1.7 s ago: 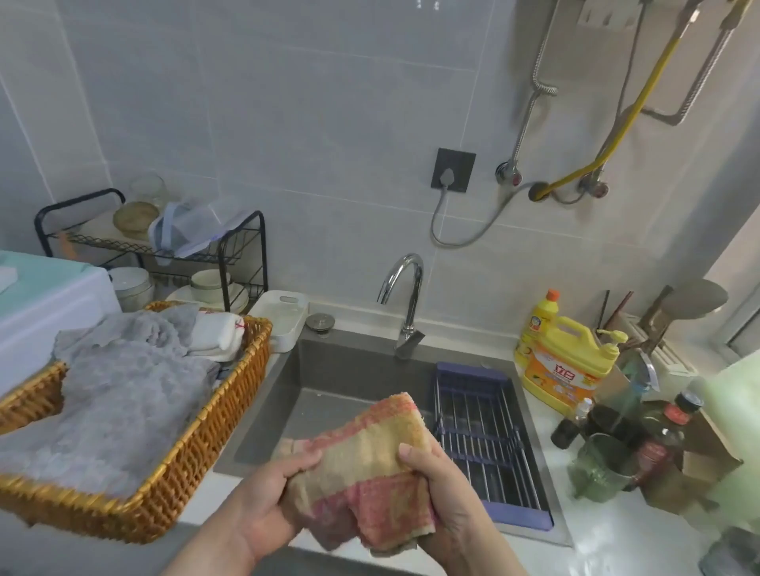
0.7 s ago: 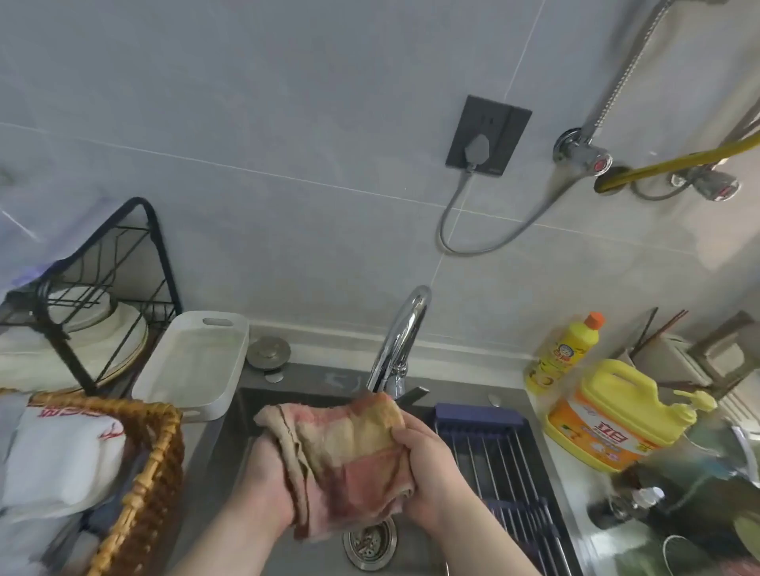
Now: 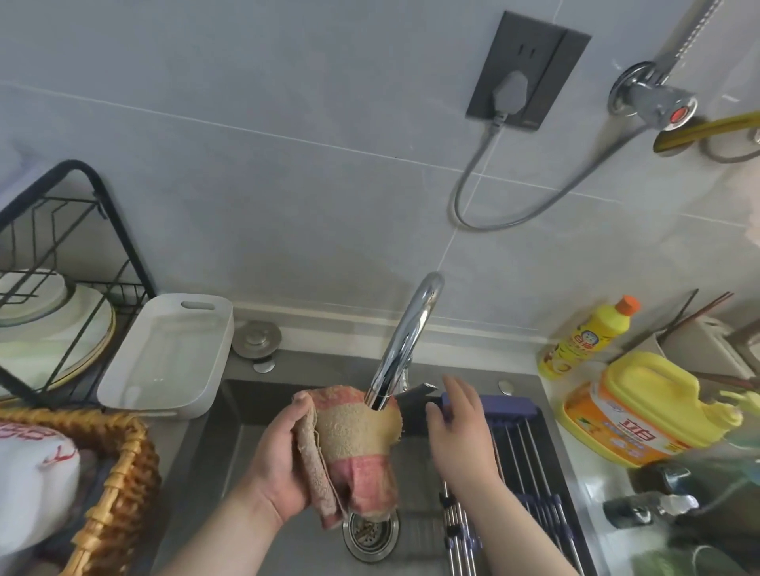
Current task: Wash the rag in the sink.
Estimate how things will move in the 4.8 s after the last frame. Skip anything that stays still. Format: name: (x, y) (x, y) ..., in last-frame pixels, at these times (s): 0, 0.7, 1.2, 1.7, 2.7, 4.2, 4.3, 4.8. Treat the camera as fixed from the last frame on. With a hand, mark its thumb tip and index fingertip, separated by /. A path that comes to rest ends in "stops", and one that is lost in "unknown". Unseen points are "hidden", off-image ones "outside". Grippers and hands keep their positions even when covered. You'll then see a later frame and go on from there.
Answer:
pink and beige striped rag: (349, 451) (348, 456) (344, 460) (336, 461) (320, 469) (354, 471) (347, 466) (316, 469)
faucet lever handle: (417, 394) (413, 405) (413, 405) (412, 408) (413, 415) stops
left hand: (315, 393)/(348, 404) (311, 395)/(341, 402) (309, 402)/(342, 407) (295, 404)/(329, 407) (282, 426)/(305, 425) (339, 443)/(329, 417) (336, 440)/(319, 412) (288, 418)/(282, 423)
right hand: (431, 404)/(438, 376) (435, 394)/(425, 390) (429, 406)/(425, 388) (406, 422)/(401, 437) (384, 466)/(352, 436) (378, 449)/(374, 436) (372, 428)/(367, 432) (357, 402)/(350, 441)

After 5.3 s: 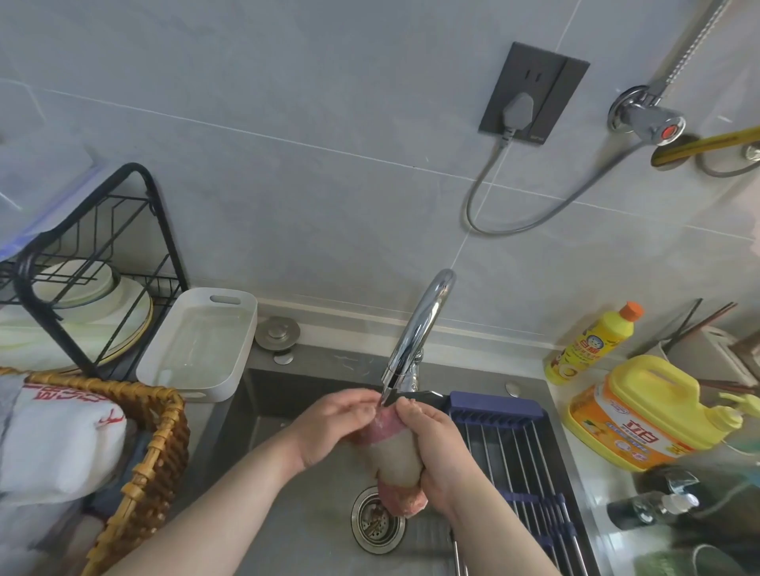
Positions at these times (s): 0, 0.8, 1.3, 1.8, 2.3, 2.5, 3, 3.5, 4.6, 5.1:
pink and beige striped rag: (393, 454) (376, 445) (367, 435) (335, 436) (354, 454) (362, 457) (352, 453) (336, 454) (330, 441) (333, 441)
left hand: (380, 413)/(388, 406) (371, 418)/(379, 403) (354, 405)/(356, 391) (306, 383)/(317, 417) (358, 436)/(363, 418) (369, 421)/(367, 414) (354, 402)/(357, 407) (319, 380)/(338, 405) (297, 385)/(317, 402) (318, 382)/(334, 401)
right hand: (394, 405)/(381, 418) (416, 376)/(384, 398) (393, 421)/(378, 420) (360, 437)/(358, 415) (383, 443)/(377, 416) (381, 429)/(381, 423) (369, 424)/(368, 426) (365, 413)/(353, 423) (364, 415)/(351, 420) (366, 414)/(358, 419)

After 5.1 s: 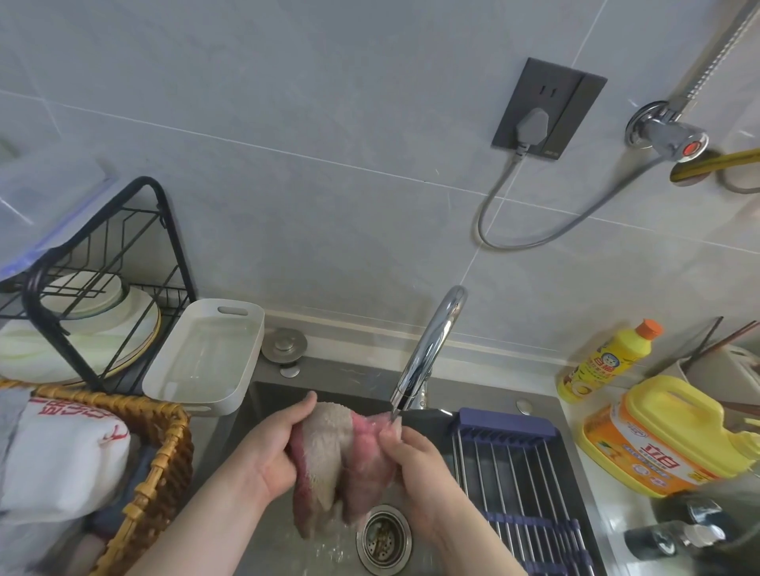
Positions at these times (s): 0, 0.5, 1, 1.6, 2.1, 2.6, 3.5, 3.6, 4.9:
pink and beige striped rag: (340, 461) (376, 445) (381, 449) (380, 439) (402, 458) (412, 432) (365, 427) (362, 424) (357, 440)
left hand: (325, 399)/(341, 418) (358, 424)/(363, 430) (351, 412)/(365, 413) (361, 418)/(369, 409) (385, 426)/(388, 426) (387, 415)/(395, 401) (330, 399)/(333, 402) (329, 396)/(321, 391) (349, 440)/(354, 431)
right hand: (374, 433)/(365, 437) (400, 423)/(396, 407) (415, 416)/(403, 411) (412, 415)/(415, 393) (428, 444)/(426, 425) (441, 421)/(443, 406) (379, 423)/(378, 397) (375, 430)/(373, 400) (408, 475)/(405, 418)

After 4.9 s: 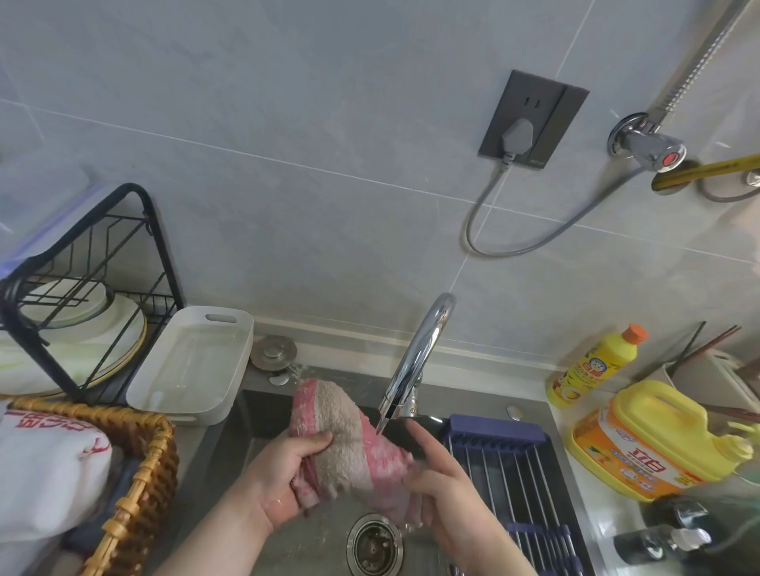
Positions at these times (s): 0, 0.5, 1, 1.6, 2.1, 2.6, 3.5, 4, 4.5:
pink and beige striped rag: (346, 449) (354, 461) (358, 460) (349, 486) (365, 488) (383, 482) (373, 476) (337, 467) (349, 470)
left hand: (338, 449)/(343, 439) (342, 438)/(338, 440) (313, 406)/(314, 430) (341, 433)/(387, 431) (378, 473)/(393, 450) (404, 482)/(429, 463) (358, 429)/(358, 457) (330, 458)/(338, 448) (331, 424)/(338, 447)
right hand: (397, 484)/(395, 426) (384, 460)/(387, 442) (397, 430)/(383, 426) (363, 440)/(378, 410) (386, 428)/(371, 422) (405, 417)/(360, 435) (400, 428)/(378, 448) (365, 418)/(359, 440) (387, 424)/(367, 448)

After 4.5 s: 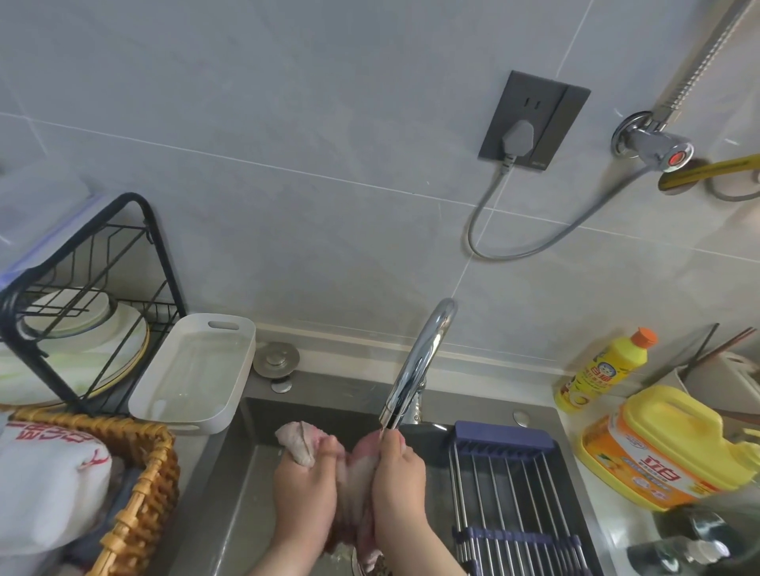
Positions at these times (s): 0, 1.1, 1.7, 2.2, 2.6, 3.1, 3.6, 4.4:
pink and beige striped rag: (351, 481) (346, 501) (360, 546) outside outside outside outside outside
left hand: (332, 433)/(339, 457) (346, 453)/(355, 466) (348, 490)/(365, 486) (351, 489)/(426, 490) (428, 557)/(467, 562) outside/(417, 514) outside/(550, 528) outside/(531, 544)
right hand: (390, 433)/(370, 458) (439, 415)/(435, 413) (406, 525)/(369, 522) (412, 539)/(389, 515) outside outside (568, 553)/(544, 513) (556, 557)/(533, 530)

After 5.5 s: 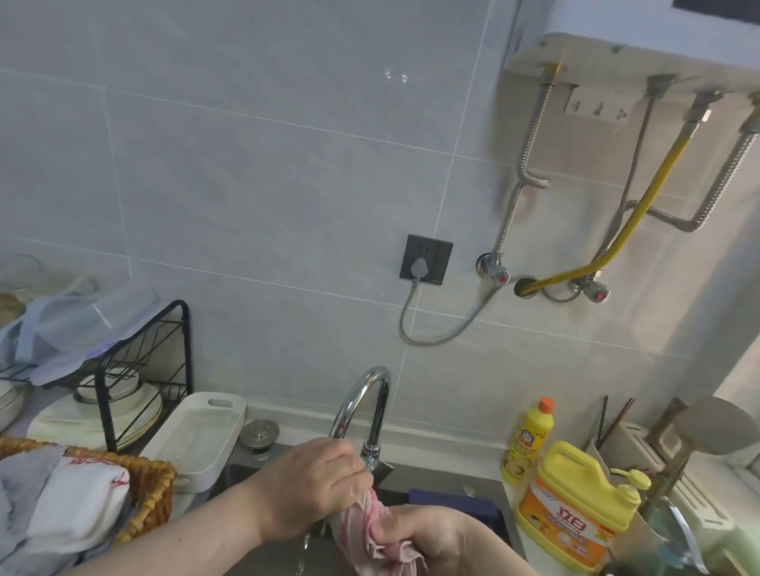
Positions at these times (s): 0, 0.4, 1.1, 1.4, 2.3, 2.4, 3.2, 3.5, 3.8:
pink and beige striped rag: (372, 532) (355, 507) (361, 484) (371, 510) (353, 475) (354, 476) (360, 519) (335, 519) (339, 495)
left hand: (352, 476)/(362, 483) (317, 524)/(315, 515) (326, 502)/(335, 478) (343, 495)/(346, 480) (327, 517)/(334, 507) (334, 528)/(342, 512) (324, 496)/(344, 485) (287, 494)/(313, 497) (323, 501)/(323, 497)
right hand: (339, 558)/(336, 542) (361, 531)/(364, 525) (411, 461)/(401, 471) unknown

